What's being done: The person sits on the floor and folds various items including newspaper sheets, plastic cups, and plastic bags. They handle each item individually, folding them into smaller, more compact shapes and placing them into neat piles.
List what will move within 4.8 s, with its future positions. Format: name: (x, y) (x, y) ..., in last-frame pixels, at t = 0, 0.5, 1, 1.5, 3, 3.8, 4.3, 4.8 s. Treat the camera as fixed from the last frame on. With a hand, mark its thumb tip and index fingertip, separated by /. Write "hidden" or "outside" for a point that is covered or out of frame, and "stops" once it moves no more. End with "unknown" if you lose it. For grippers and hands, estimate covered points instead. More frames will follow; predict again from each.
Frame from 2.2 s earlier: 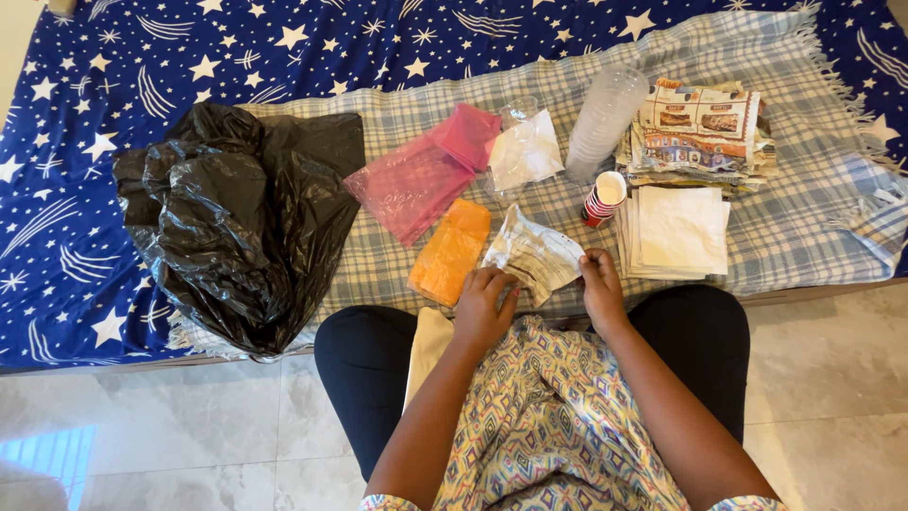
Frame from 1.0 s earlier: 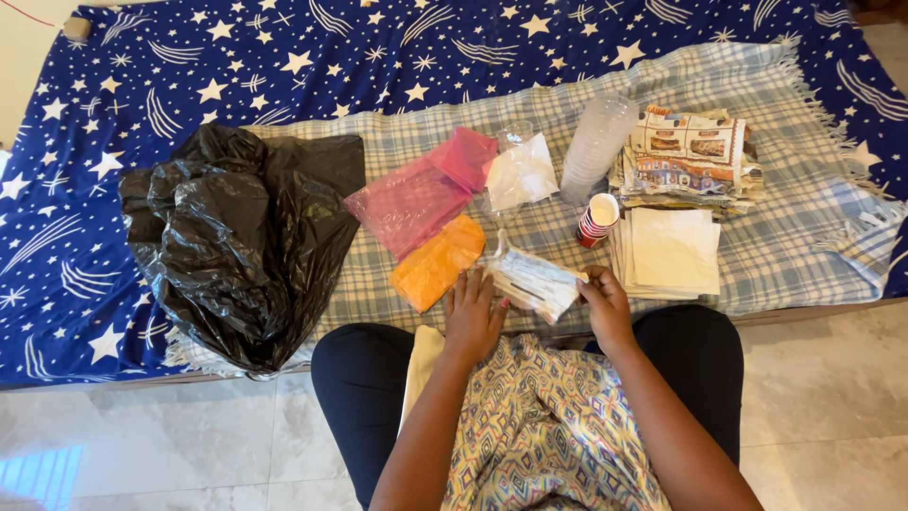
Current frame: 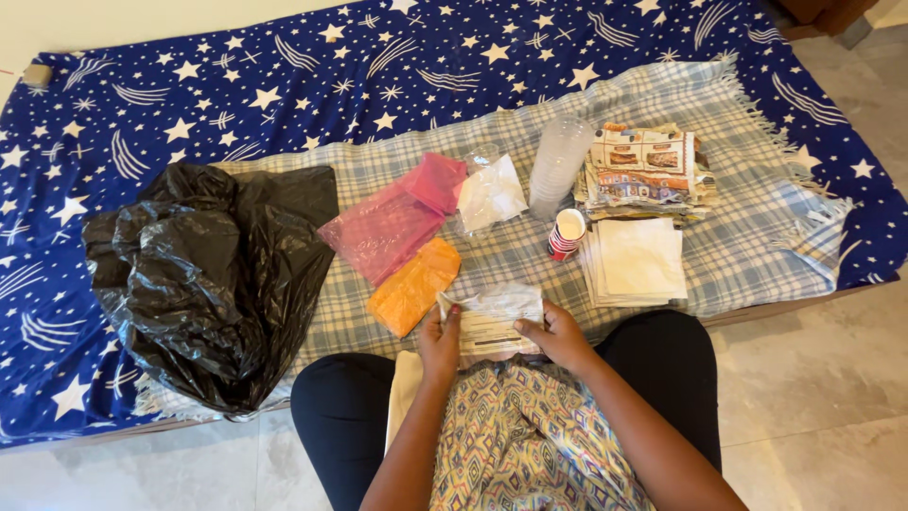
crumpled newspaper sheet: (494, 321) (498, 311) (639, 191) (637, 154) (627, 159) stops
clear plastic cup: (477, 217) (477, 217) (477, 217) (477, 217) (487, 271) (503, 318) stops
left hand: (455, 309)/(460, 302) (442, 308)/(453, 306) (442, 303)/(457, 308) (433, 299)/(449, 304) (489, 316)/(445, 278) (501, 338)/(485, 297) (506, 339)/(486, 292) (499, 334)/(485, 293)
right hand: (517, 325)/(514, 310) (539, 302)/(533, 307) (693, 203)/(683, 202) (696, 154)/(716, 148) (509, 275)/(511, 270) (525, 313)/(506, 310) (510, 327)/(500, 306) (501, 343)/(497, 300)

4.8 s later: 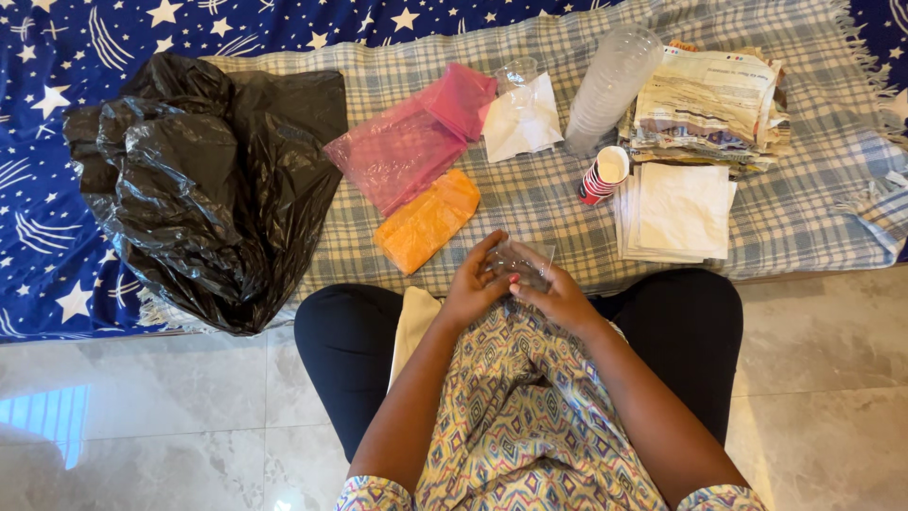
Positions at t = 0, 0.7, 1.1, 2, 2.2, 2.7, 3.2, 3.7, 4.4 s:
clear plastic cup: (519, 264) (524, 273) (527, 264) (512, 253) (514, 257) (616, 181) (661, 22) (634, 53) (633, 52)
left hand: (511, 280)/(499, 233) (499, 262)/(503, 242) (494, 260)/(503, 241) (477, 255)/(481, 233) (480, 260)/(485, 236) (477, 254)/(484, 240) (476, 247)/(483, 238) (477, 247)/(483, 239) (507, 260)/(501, 243)
right hand: (512, 291)/(513, 243) (559, 265)/(526, 259) (548, 266)/(557, 244) (524, 287)/(545, 229) (522, 286)/(546, 225) (595, 199)/(624, 130) (633, 51)/outside (614, 75)/(641, 19) (510, 89)/(512, 42)

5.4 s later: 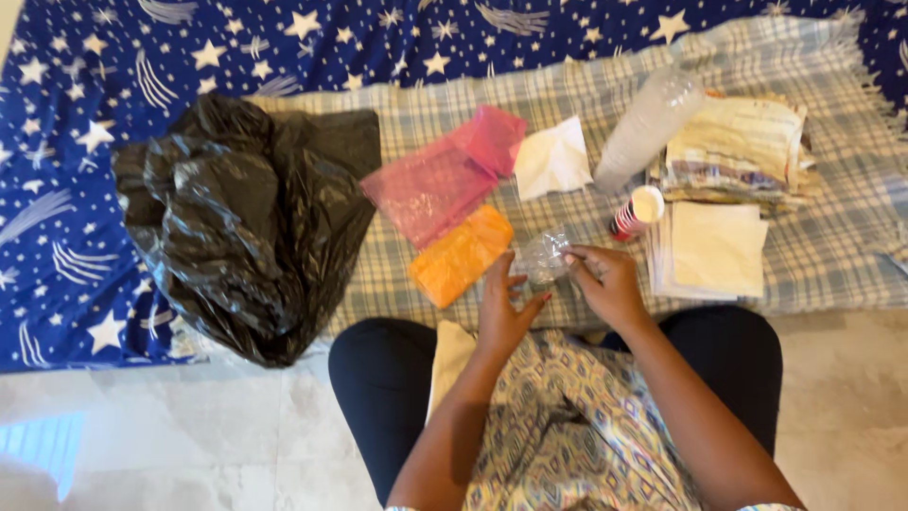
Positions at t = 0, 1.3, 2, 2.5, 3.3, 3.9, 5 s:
clear plastic cup: (543, 257) (554, 290) (564, 295) (552, 283) (548, 293) (545, 295) (537, 301)
left hand: (548, 296)/(510, 252) (555, 316)/(541, 275) (554, 318)/(547, 278) (532, 293)/(527, 271) (521, 285)/(528, 275) (519, 285)/(525, 276) (507, 279)/(524, 291)
right hand: (569, 258)/(568, 251) (577, 285)/(561, 280) (575, 295)/(553, 292) (575, 305)/(563, 282) (562, 310)/(545, 290) (554, 319)/(539, 293) (544, 329)/(533, 309)

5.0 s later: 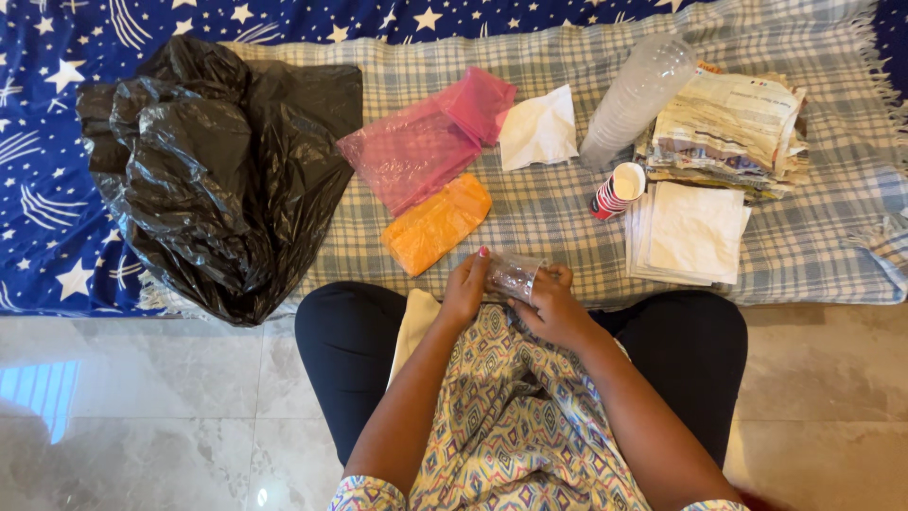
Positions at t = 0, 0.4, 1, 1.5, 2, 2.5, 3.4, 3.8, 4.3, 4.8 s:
clear plastic cup: (512, 277) (513, 254) (705, 22) (654, 62) (648, 58) (664, 52) stops
white paper napkin: (538, 131) (538, 131) (538, 131) (538, 131) (538, 131) (534, 123) (522, 213) (520, 252) (519, 252) (527, 262)
left hand: (482, 252)/(499, 265) (462, 249)/(484, 248) (458, 237)/(488, 243) (459, 238)/(490, 244) (463, 239)/(490, 242) (462, 238)/(489, 242) (473, 238)/(490, 231) (493, 253)/(495, 236) (503, 262)/(509, 245) (514, 278)/(516, 268)
right hand: (512, 304)/(503, 283) (526, 278)/(529, 264) (684, 46)/(685, 40) (634, 79)/(639, 77) (599, 95)/(619, 50) (499, 187)/(499, 164) (524, 292)/(522, 258) (516, 323)/(506, 305) (553, 268)/(566, 242) (543, 279)/(556, 250)

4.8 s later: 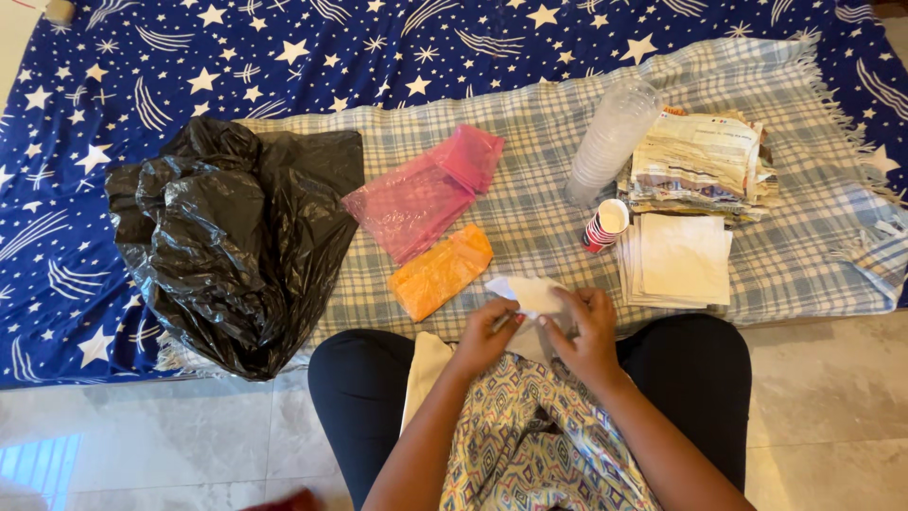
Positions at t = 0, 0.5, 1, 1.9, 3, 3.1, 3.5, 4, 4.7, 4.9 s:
white paper napkin: (529, 304) (532, 319) (547, 292) (526, 297) (545, 326) (544, 326) (542, 331) (542, 339) (541, 347) (541, 348)
left hand: (518, 321)/(519, 311) (524, 325)/(522, 314) (511, 318)/(503, 300) (513, 322)/(510, 290) (529, 328)/(536, 307) (530, 327)/(538, 310) (530, 328)/(540, 319) (533, 336)/(541, 326) (529, 348)/(530, 353) (533, 349)/(529, 354)
right hand: (546, 320)/(555, 291) (543, 325)/(540, 310) (577, 295)/(576, 284) (549, 315)/(549, 302) (555, 310)/(558, 292) (553, 312)/(555, 296) (547, 317)/(548, 302) (544, 319)/(544, 307) (533, 330)/(527, 312) (534, 333)/(525, 318)

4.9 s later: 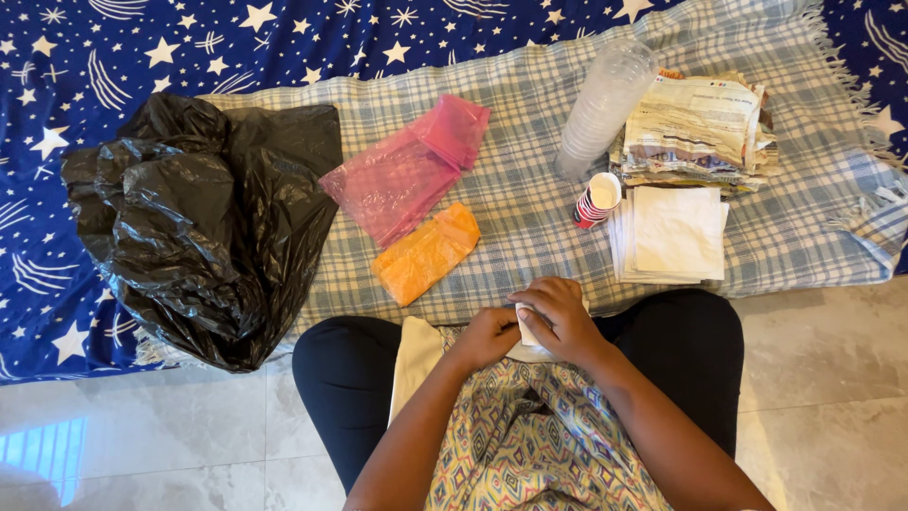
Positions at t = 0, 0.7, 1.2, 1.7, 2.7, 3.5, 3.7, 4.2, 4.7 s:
white paper napkin: (529, 326) (560, 311) (543, 309) (535, 311) (534, 294) (529, 305) (529, 313) (551, 314) (543, 284)
left hand: (522, 327)/(518, 331) (535, 335)/(540, 320) (524, 314)/(517, 302) (503, 294)/(496, 266) (525, 314)/(532, 299) (524, 310)/(519, 291) (529, 316)/(525, 302) (512, 307)/(516, 298) (500, 306)/(510, 295)
right hand: (522, 313)/(512, 297) (570, 274)/(566, 268) (570, 275)/(568, 270) (568, 271)/(566, 266) (536, 298)/(535, 275) (534, 305)/(540, 286) (531, 304)/(529, 294) (581, 275)/(584, 269) (573, 295)/(569, 279)

